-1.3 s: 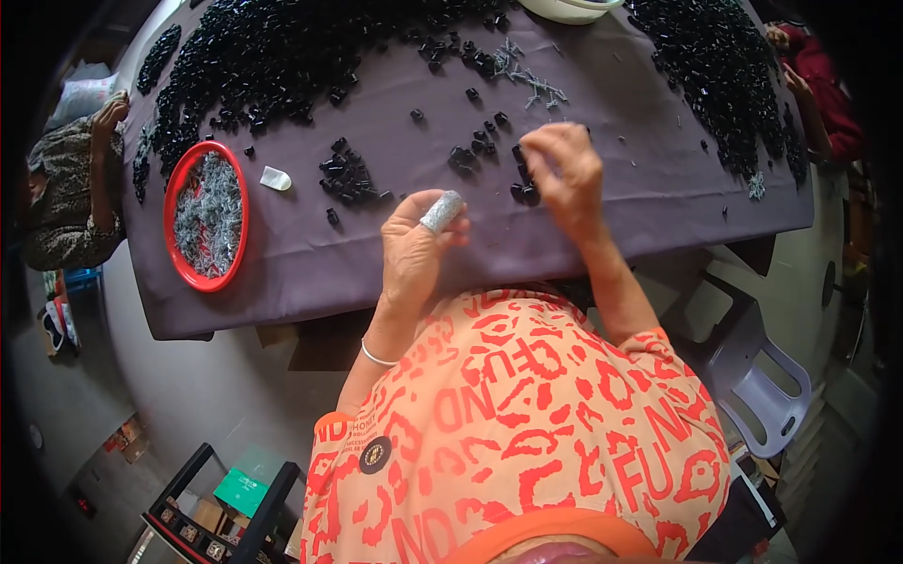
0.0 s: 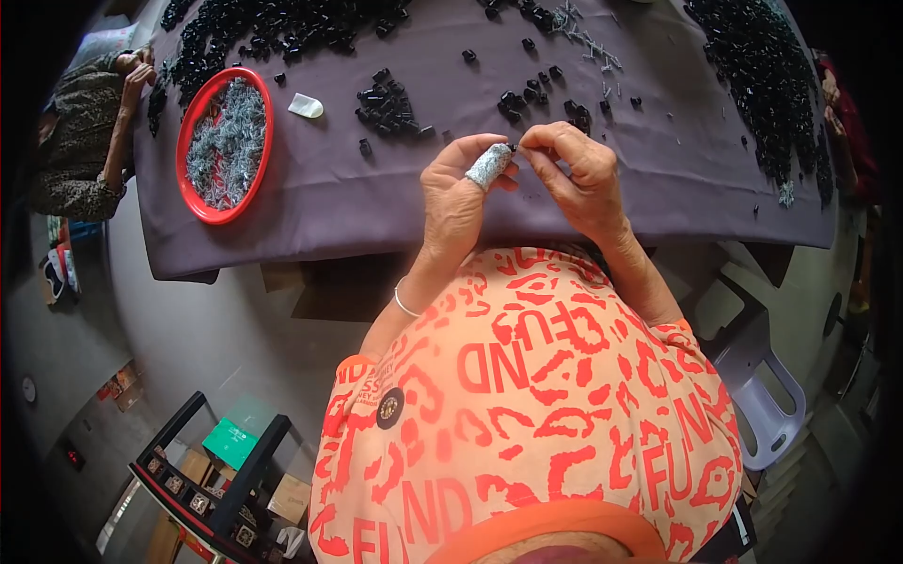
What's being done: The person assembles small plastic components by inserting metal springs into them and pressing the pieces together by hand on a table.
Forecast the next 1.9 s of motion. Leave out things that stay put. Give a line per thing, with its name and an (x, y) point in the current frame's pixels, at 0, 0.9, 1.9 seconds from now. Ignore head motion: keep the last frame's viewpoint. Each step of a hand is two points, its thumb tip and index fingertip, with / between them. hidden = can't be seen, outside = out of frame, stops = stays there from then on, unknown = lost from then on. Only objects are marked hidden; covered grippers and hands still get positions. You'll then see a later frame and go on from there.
left hand: (500, 154)/(503, 140) (500, 170)/(501, 160) (483, 159)/(488, 149)
right hand: (530, 152)/(527, 140) (521, 167)/(521, 156) (535, 131)/(536, 118)

